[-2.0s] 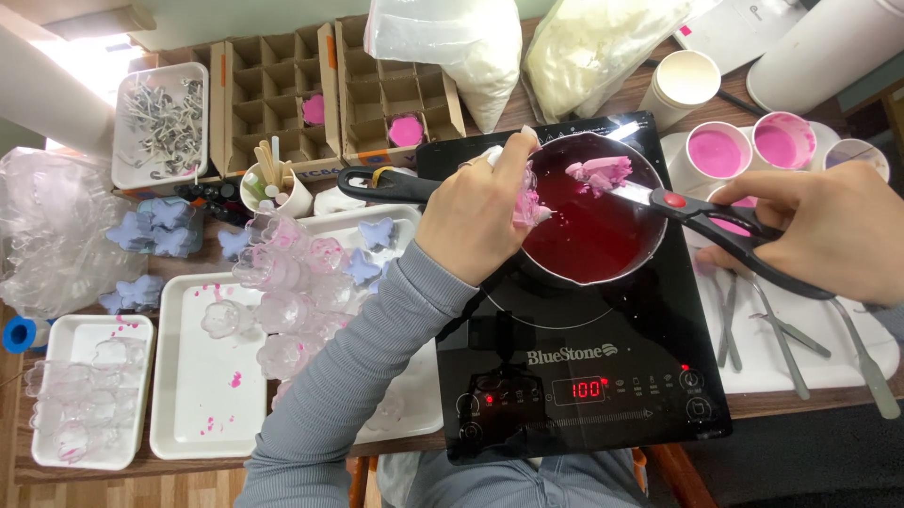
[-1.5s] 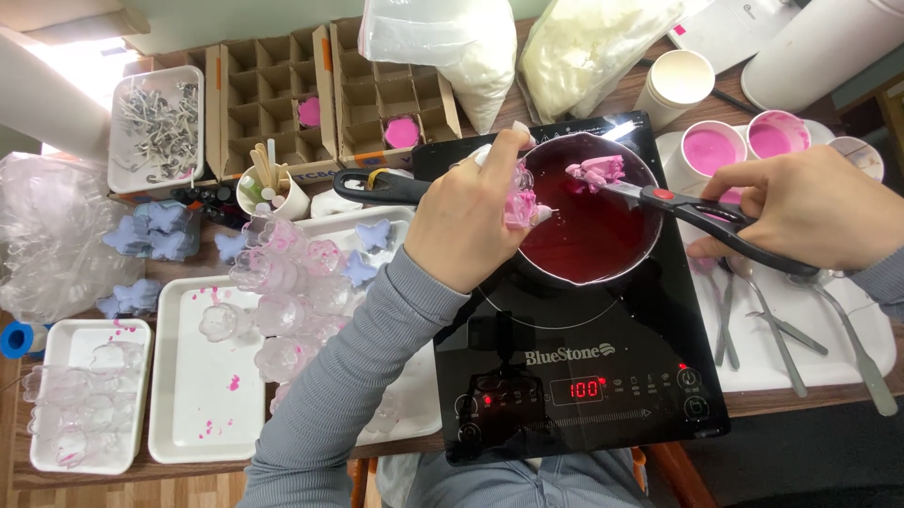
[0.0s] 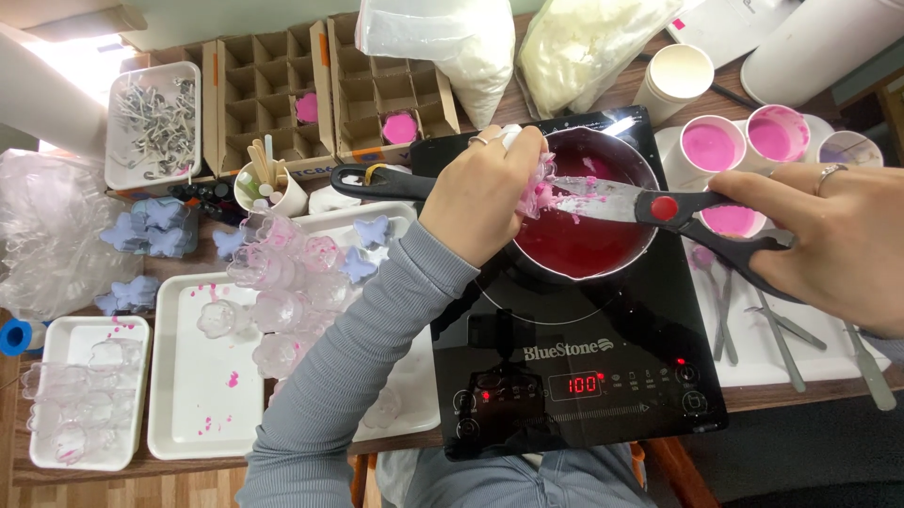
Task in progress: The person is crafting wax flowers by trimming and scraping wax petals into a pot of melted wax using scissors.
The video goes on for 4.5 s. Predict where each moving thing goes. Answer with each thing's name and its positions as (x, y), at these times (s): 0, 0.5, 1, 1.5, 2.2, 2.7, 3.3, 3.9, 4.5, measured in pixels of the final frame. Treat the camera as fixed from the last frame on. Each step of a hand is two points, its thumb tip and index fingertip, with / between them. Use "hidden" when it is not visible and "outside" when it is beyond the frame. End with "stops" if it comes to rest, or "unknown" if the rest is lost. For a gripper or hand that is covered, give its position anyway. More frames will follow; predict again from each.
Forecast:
black-handled scissors with red pivot: (685, 212) (678, 207) (663, 197) (669, 203) (697, 218) (702, 224) (694, 199) (686, 193) (694, 195)
clear flower-shaped plastic candle cup: (537, 185) (540, 184) (543, 182) (539, 179) (520, 175) (521, 176) (527, 177) (575, 195) (558, 183)
left hand: (507, 195)/(535, 151) (525, 193)/(540, 148) (552, 182)/(540, 148) (514, 176)/(522, 149) (491, 177)/(504, 146) (493, 177)/(509, 144) (498, 179)/(517, 144) (551, 180)/(567, 160) (540, 176)/(550, 142)
right hand: (761, 247)/(723, 184) (754, 243)/(726, 175) (724, 228)/(704, 163) (697, 241)/(698, 179) (704, 269)/(724, 216) (700, 270)/(730, 230) (708, 254)/(737, 195) (712, 232)/(736, 177) (739, 232)/(749, 184)

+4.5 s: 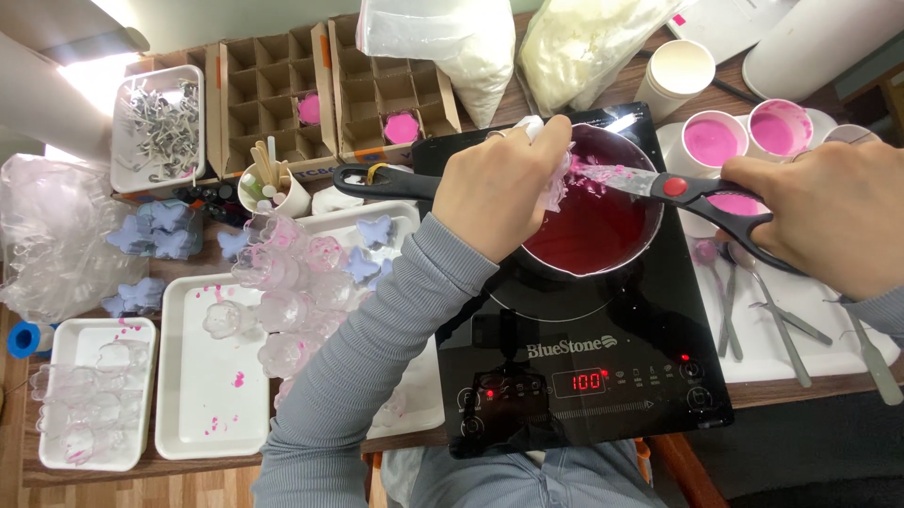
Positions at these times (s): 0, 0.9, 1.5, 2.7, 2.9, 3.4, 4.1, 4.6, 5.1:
black-handled scissors with red pivot: (695, 192) (727, 181) (707, 199) (725, 209) (730, 211) (719, 209) (728, 218) (731, 217) (725, 211)
clear flower-shaped plastic candle cup: (557, 181) (548, 172) (554, 182) (535, 167) (531, 164) (547, 170) (564, 185) stops
left hand: (538, 175)/(547, 140) (563, 201)/(530, 133) (530, 168)/(560, 130) (559, 207)/(535, 149) (542, 190)/(534, 141) (541, 174)/(558, 162) (563, 167)/(579, 191) (559, 172)/(570, 198) (563, 171)/(577, 202)
right hand: (741, 228)/(750, 179) (727, 238)/(746, 189) (708, 259)/(731, 207) (728, 266)/(744, 207) (755, 256)/(750, 195) (705, 249)/(732, 186) (717, 256)/(729, 200) (735, 262)/(731, 207) (716, 264)/(721, 210)

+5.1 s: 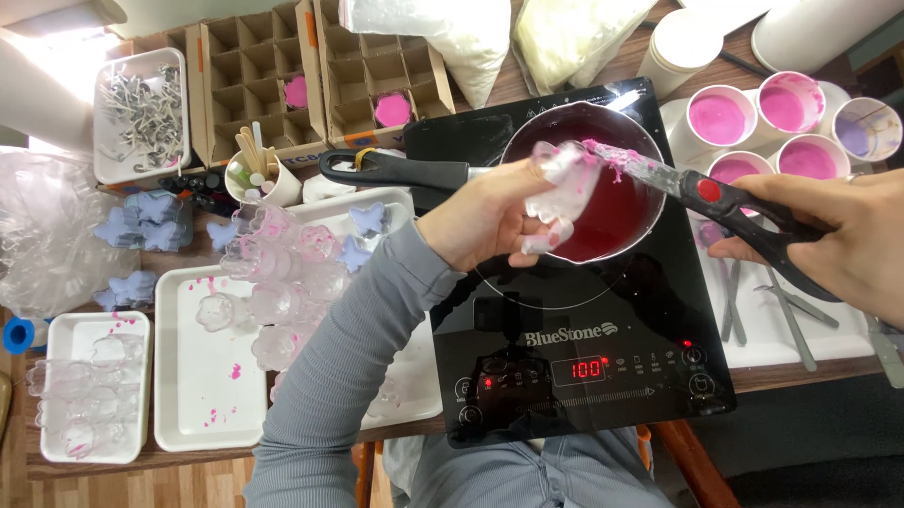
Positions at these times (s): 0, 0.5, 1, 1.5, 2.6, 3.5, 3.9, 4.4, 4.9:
black-handled scissors with red pivot: (727, 199) (730, 193) (702, 213) (708, 215) (706, 197) (697, 193) (692, 195) (727, 190) (715, 204)
clear flower-shaped plastic candle cup: (564, 179) (538, 158) (546, 164) (545, 167) (578, 141) (599, 139) (590, 145) (545, 152) (539, 168)
left hand: (558, 160)/(574, 193) (546, 181)/(541, 139) (550, 201)/(534, 131) (535, 197)/(536, 128) (570, 138)/(572, 134) (584, 139)/(578, 138) (578, 147)/(572, 145) (529, 182)/(536, 119) (533, 190)/(536, 124)
right hand: (717, 255)/(723, 198) (721, 246)/(737, 191) (697, 270)/(716, 221) (699, 257)/(725, 209) (760, 220)/(752, 172) (750, 210)/(732, 145) (750, 211)/(728, 146) (779, 208)/(773, 161) (779, 238)/(748, 177)

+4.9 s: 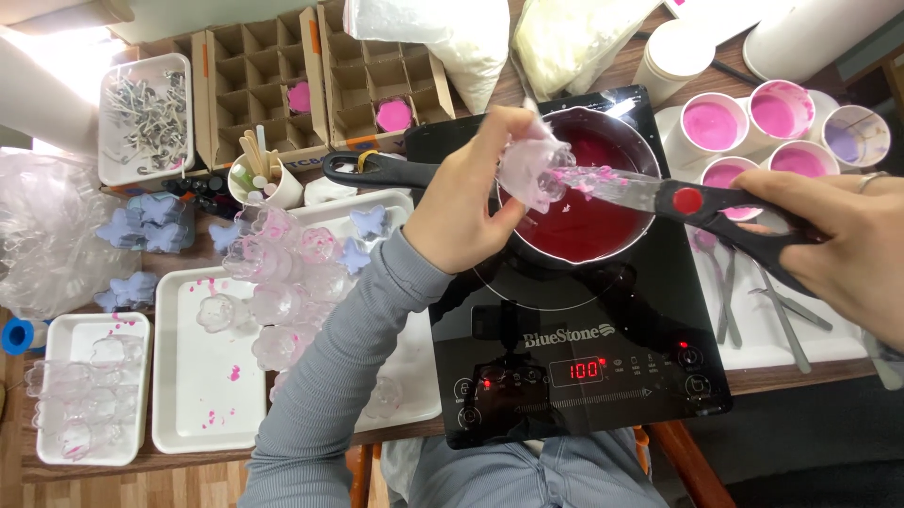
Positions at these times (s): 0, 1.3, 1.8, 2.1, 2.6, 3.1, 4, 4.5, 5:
black-handled scissors with red pivot: (708, 205) (695, 215) (687, 211) (692, 200) (683, 210) (690, 213) (690, 197) (713, 208) (677, 229)
clear flower-shaped plastic candle cup: (534, 169) (553, 171) (562, 148) (566, 146) (566, 146) (562, 140) (554, 134) (533, 147) (530, 176)
left hand: (529, 191)/(531, 126) (527, 153)/(556, 113) (554, 149)/(591, 121) (562, 149)/(591, 121) (562, 147)/(589, 121) (557, 141)/(582, 118) (551, 129)/(571, 105) (530, 176)/(512, 111) (549, 212)/(517, 139)
right hand: (770, 238)/(740, 179) (760, 252)/(733, 187) (746, 244)/(730, 185) (753, 241)/(731, 184) (743, 236)/(727, 180) (739, 241)/(728, 183) (738, 236)/(724, 177) (719, 245)/(736, 197) (674, 290)/(672, 246)

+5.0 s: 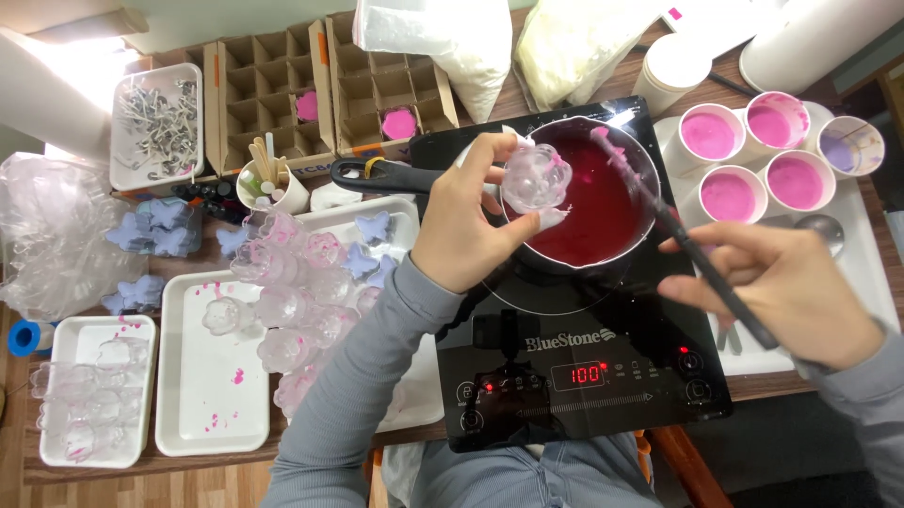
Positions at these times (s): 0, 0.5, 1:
black-handled scissors with red pivot: (678, 234) (661, 261) (607, 297)
clear flower-shaped plastic candle cup: (535, 179) (527, 190) (520, 218)
left hand: (553, 214)/(522, 144) (534, 221)/(509, 158) (526, 248)/(500, 187)
right hand: (674, 294)/(672, 251) (649, 321)/(638, 298) (606, 347)/(583, 332)

